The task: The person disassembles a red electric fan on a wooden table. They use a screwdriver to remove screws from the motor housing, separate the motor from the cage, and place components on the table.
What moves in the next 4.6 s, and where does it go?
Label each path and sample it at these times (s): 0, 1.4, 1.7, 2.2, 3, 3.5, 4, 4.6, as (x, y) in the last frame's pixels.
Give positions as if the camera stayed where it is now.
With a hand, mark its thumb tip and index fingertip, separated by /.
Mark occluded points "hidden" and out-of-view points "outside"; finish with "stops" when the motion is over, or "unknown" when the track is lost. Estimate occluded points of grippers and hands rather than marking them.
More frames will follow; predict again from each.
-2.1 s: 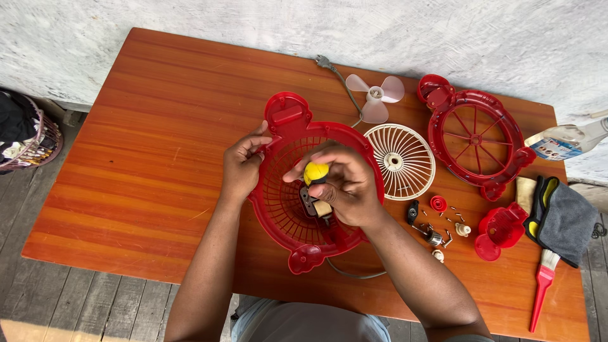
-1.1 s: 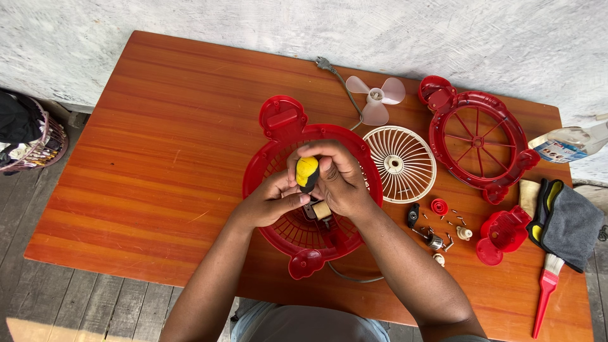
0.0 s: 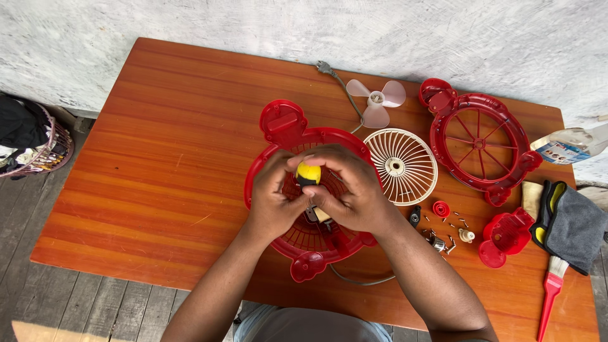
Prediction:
yellow and black screwdriver: (308, 175) (323, 187) (320, 180) (322, 180) (325, 178) (328, 183) (329, 177) (448, 197)
left hand: (320, 187)/(309, 167) (323, 202)/(323, 183) (325, 201)/(324, 174) (329, 206)/(325, 176) (315, 199)/(326, 175) (326, 210)/(332, 184) (338, 207)/(315, 175) (309, 213)/(309, 212)
right hand: (304, 194)/(305, 163) (319, 201)/(313, 176) (312, 195)/(309, 169) (306, 193)/(305, 163) (313, 198)/(315, 155) (341, 196)/(321, 170) (316, 197)/(323, 166) (475, 188)/(474, 178)

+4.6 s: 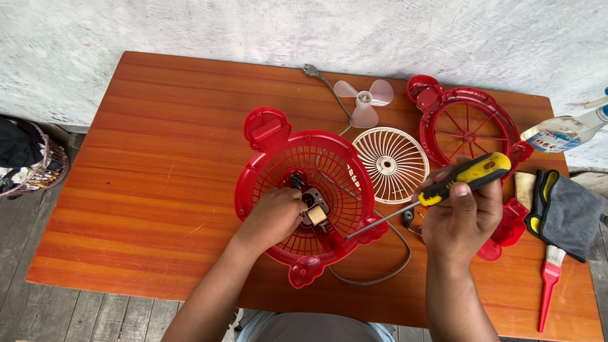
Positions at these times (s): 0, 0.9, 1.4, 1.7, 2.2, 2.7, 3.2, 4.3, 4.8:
yellow and black screwdriver: (432, 195) (451, 227) (445, 229) (443, 230) (442, 243) (471, 275) (463, 261) (432, 256) (377, 234)
long metal screw: hidden hidden hidden hidden (375, 214) (399, 246) (417, 271) hidden (453, 262)
left hand: (301, 217)/(301, 217) (325, 205)/(314, 202) (321, 196)/(320, 199) (318, 194)/(319, 195) (367, 213)/(363, 214) (421, 285)/(415, 271) (428, 270)/(432, 266) (410, 310)/(414, 301) (314, 223)/(306, 193)
right hand: (458, 184)/(457, 174) (472, 211)/(462, 197) (462, 213)/(452, 203) (460, 213)/(450, 203) (411, 239)/(412, 226) (444, 269)/(449, 266) (453, 261)/(460, 258) (435, 243)/(429, 233) (377, 225)/(396, 196)

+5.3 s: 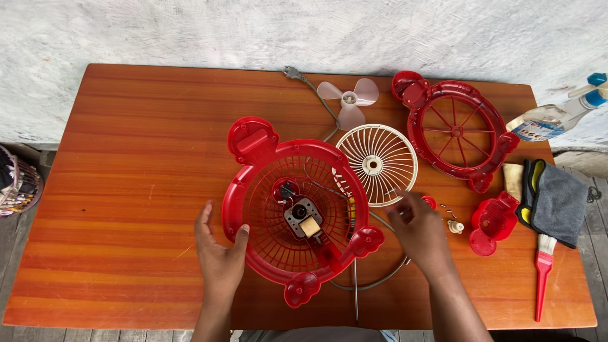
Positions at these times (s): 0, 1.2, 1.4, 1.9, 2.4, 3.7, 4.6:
fan motor stator with coil: (304, 219) (301, 218) (301, 218) (303, 218) (311, 212) (326, 176) (310, 196)
left hand: (245, 225)/(207, 203) (252, 227)/(232, 189) (252, 227)/(233, 189) (252, 227)/(232, 190) (255, 226)/(236, 192) (302, 218)/(291, 222) (274, 214)/(280, 219)
right hand: (387, 210)/(396, 192) (318, 233)/(299, 200) (320, 234)/(300, 200) (323, 237)/(301, 197) (325, 235)/(305, 187) (325, 198)/(333, 168) (318, 220)/(314, 180)

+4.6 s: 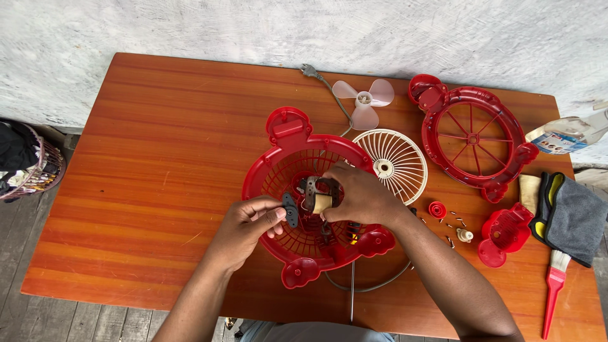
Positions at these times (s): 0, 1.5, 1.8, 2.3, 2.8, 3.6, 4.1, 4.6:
fan motor stator with coil: (320, 196) (322, 212) stops
black bearing bracket: (291, 210) (330, 237) (353, 263) (413, 264) (383, 272) (358, 249) stops
black bearing bracket: (413, 211) (413, 211) (413, 211) (413, 211) (413, 211) (421, 235) (380, 267) (368, 270)
left hand: (284, 211)/(289, 216) (320, 246)/(312, 242) (343, 273)/(333, 265) (373, 303)/(376, 286) (376, 278)/(377, 267) (341, 254)/(352, 247) (344, 256)/(355, 248) (342, 259)/(352, 250)
right hand: (327, 220)/(325, 180) (344, 260)/(341, 232) (366, 272)/(368, 259) (426, 275)/(429, 259) (424, 241)/(430, 216) (424, 241)/(432, 223) (391, 275)/(396, 256) (379, 277)/(385, 260)

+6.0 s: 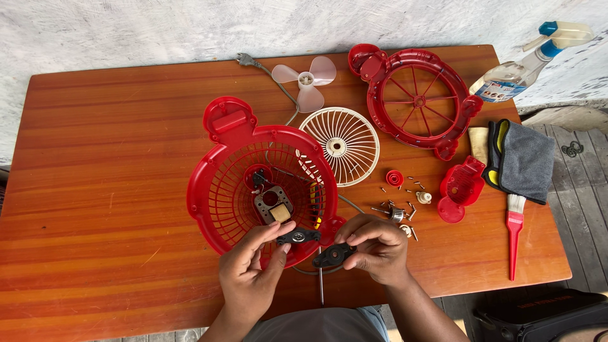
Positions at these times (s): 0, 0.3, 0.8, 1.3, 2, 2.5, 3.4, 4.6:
black bearing bracket: (298, 237) (303, 236) (302, 233) (304, 232) (301, 229) (298, 228) (337, 248) (366, 195)
black bearing bracket: (334, 255) (328, 268) (318, 243) (315, 246) (314, 245) (320, 247) (364, 198) (364, 198)
left hand: (286, 248)/(278, 221) (294, 249)/(281, 224) (293, 249)/(280, 224) (293, 247)/(291, 235) (289, 243)/(286, 232) (288, 243)/(283, 229) (333, 256)/(331, 243) (247, 229)/(242, 212)
right hand: (349, 268)/(351, 244) (338, 265)/(343, 247) (333, 255)/(333, 237) (327, 254)/(329, 240) (327, 256)/(327, 239) (336, 253)/(332, 241) (351, 274)/(344, 242) (362, 204)/(364, 186)

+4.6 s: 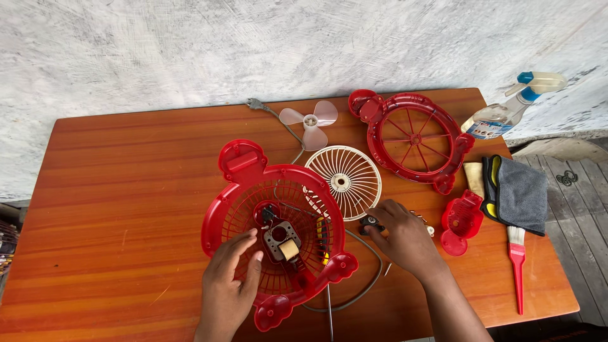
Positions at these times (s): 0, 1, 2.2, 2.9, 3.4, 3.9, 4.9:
yellow and black screwdriver: (325, 259) (325, 259) (375, 201) (310, 216) (282, 240) (285, 229) (277, 229)
red rear fan cage: (274, 236) (272, 229) (289, 259) (282, 257) (280, 260) (282, 259) (265, 256)
left hand: (259, 255)/(254, 237) (263, 256)/(260, 236) (241, 275)/(228, 228) (243, 264)/(217, 227) (233, 268)/(215, 224) (233, 268)/(215, 224) (280, 243)/(279, 221)
right hand: (368, 230)/(368, 212) (349, 283)/(348, 267) (401, 205)/(412, 164) (309, 224)/(321, 193) (270, 266)/(263, 229) (282, 242)/(271, 224) (257, 250)/(252, 220)

